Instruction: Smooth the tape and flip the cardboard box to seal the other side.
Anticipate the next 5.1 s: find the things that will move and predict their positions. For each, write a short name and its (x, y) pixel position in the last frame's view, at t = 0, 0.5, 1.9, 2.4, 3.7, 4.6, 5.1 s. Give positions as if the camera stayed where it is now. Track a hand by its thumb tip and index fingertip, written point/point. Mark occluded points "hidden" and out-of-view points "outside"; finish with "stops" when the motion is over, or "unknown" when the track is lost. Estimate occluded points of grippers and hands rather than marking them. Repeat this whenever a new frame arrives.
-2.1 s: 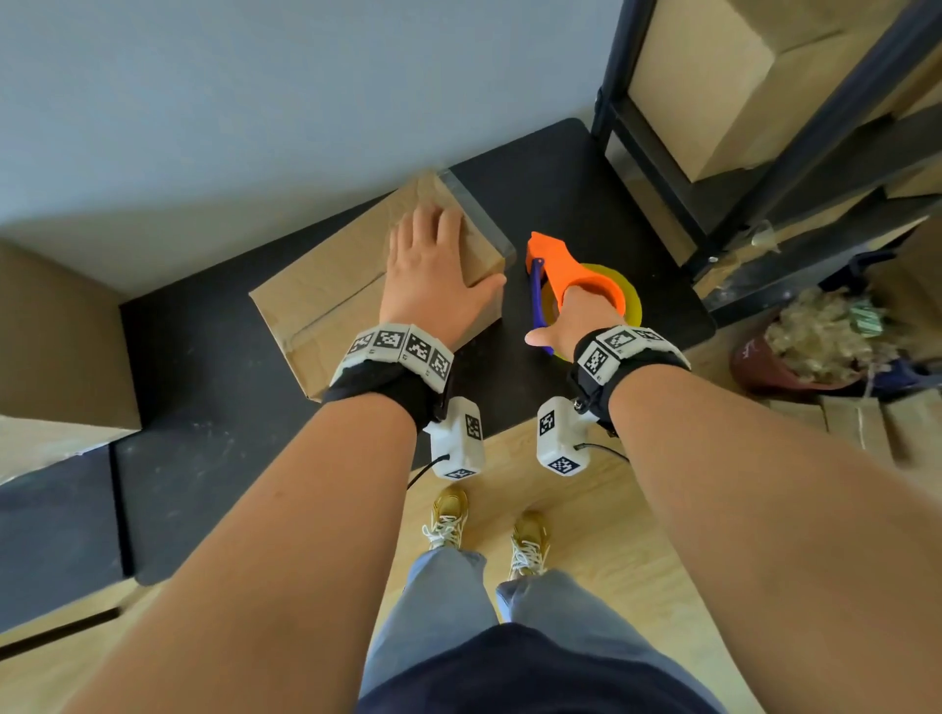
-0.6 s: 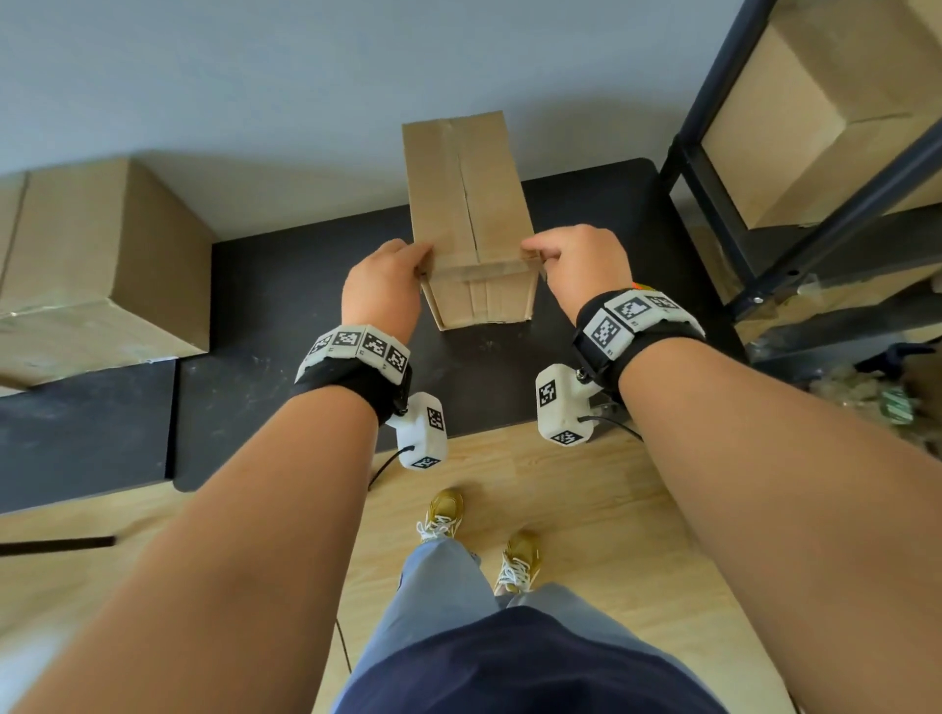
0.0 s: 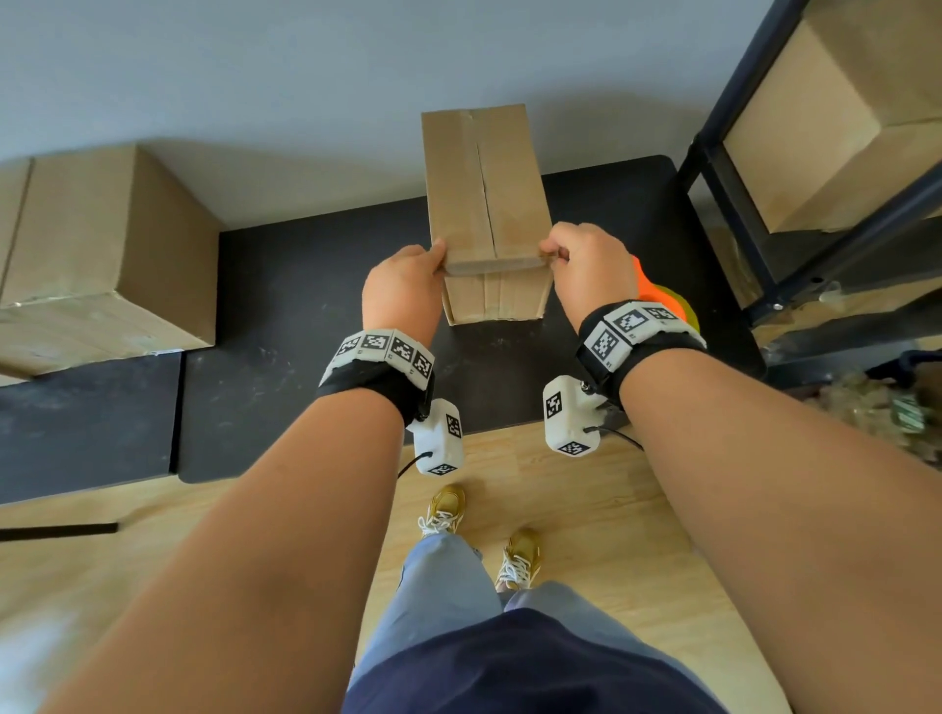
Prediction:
small brown cardboard box: (487, 215) (485, 216) (488, 214) (494, 215) (476, 225) (449, 276) (449, 276)
orange and blue tape dispenser: (652, 306) (652, 306) (652, 306) (652, 306) (646, 304) (598, 260) (602, 255)
left hand: (430, 262)/(439, 241) (451, 264)/(439, 243) (431, 275)/(435, 237) (435, 262)/(441, 238) (530, 257)/(547, 200) (496, 204)/(496, 216) (531, 163)/(533, 198)
right hand: (564, 256)/(545, 248) (517, 255)/(542, 259) (549, 257)/(544, 253) (555, 261)/(545, 249) (594, 330)/(622, 338) (594, 213)/(619, 257) (606, 198)/(614, 249)

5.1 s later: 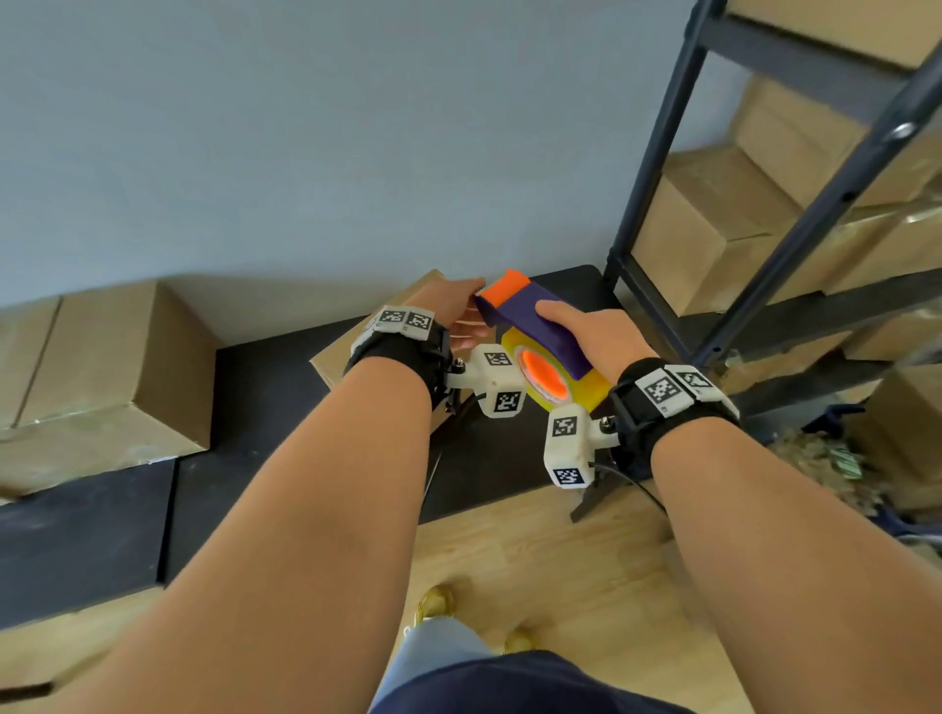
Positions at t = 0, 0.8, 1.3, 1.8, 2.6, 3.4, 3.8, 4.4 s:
orange and blue tape dispenser: (540, 342) (558, 362) (538, 315) (505, 297) (499, 301) (517, 318) (547, 346) (542, 362)
left hand: (484, 280)/(488, 304) (449, 284)/(441, 291) (435, 248)/(434, 249) (426, 255)/(414, 233) (419, 260)/(415, 259) (438, 303)/(442, 298) (460, 297)/(440, 297) (476, 302)/(440, 272)
right hand: (540, 302)/(553, 337) (548, 322)/(569, 347) (524, 277)/(558, 305) (494, 268)/(529, 282) (490, 275)/(524, 285) (506, 285)/(544, 297) (538, 311)/(570, 328) (535, 332)/(565, 353)

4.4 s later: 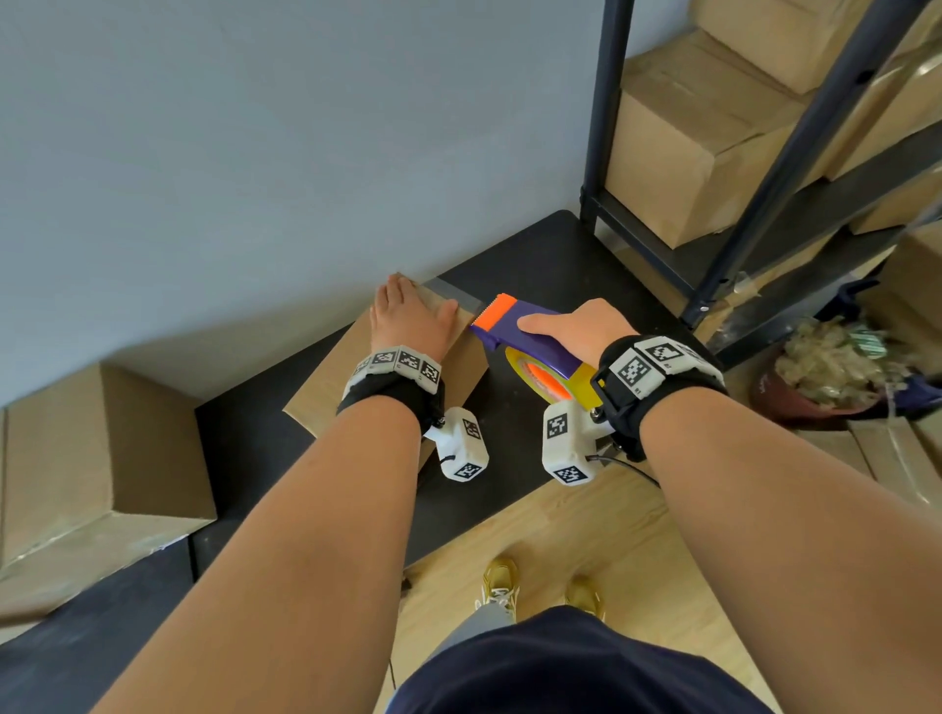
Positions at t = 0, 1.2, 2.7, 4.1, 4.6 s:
small brown cardboard box: (387, 375) (382, 376) (381, 371) (409, 329) (394, 332)
orange and blue tape dispenser: (536, 352) (539, 368) (565, 358) (521, 391) (521, 391)
left hand: (448, 299)/(400, 273) (474, 318)/(419, 289) (474, 320)/(418, 285) (390, 415)/(425, 347) (341, 413)/(358, 375)
right hand: (520, 320)/(558, 331) (515, 332)/(552, 339) (523, 394)/(555, 379) (499, 340)/(471, 325) (473, 354)/(441, 345)

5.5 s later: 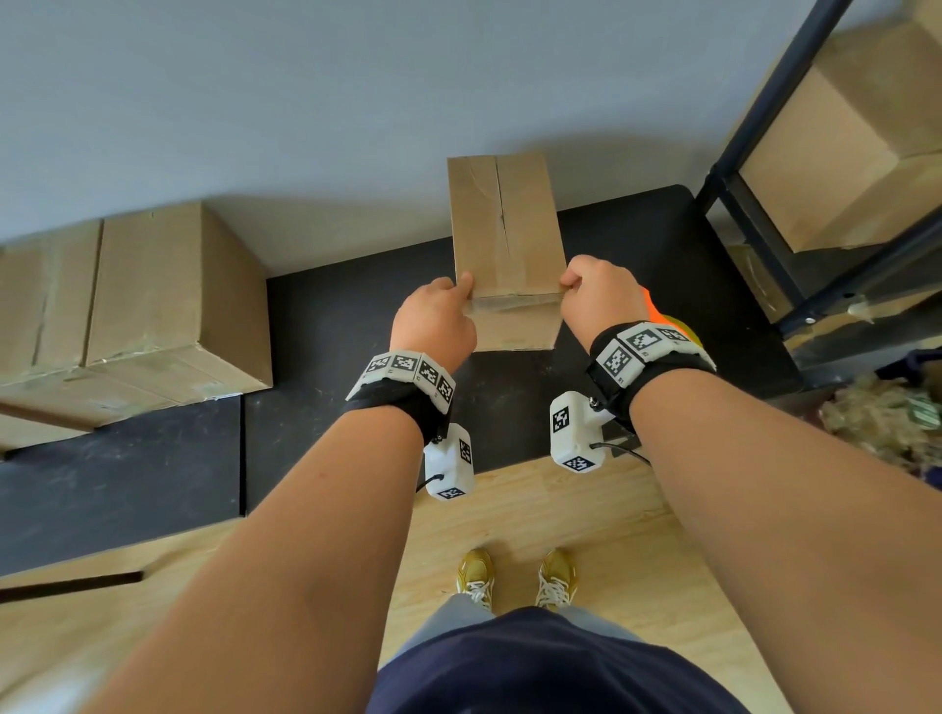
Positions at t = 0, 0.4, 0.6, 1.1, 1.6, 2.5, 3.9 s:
small brown cardboard box: (506, 252) (506, 253) (504, 253) (503, 250) (505, 250) (485, 261) (252, 284)
left hand: (458, 307)/(469, 272) (472, 293)/(463, 283) (468, 301)/(461, 286) (461, 315)/(461, 285) (455, 320)/(462, 277) (430, 314)/(439, 296) (255, 337)/(262, 315)
right hand: (578, 285)/(567, 280) (567, 289)/(566, 294) (567, 287)/(568, 290) (521, 297)/(562, 277) (553, 295)/(565, 277) (540, 299)/(542, 289) (376, 311)/(382, 285)

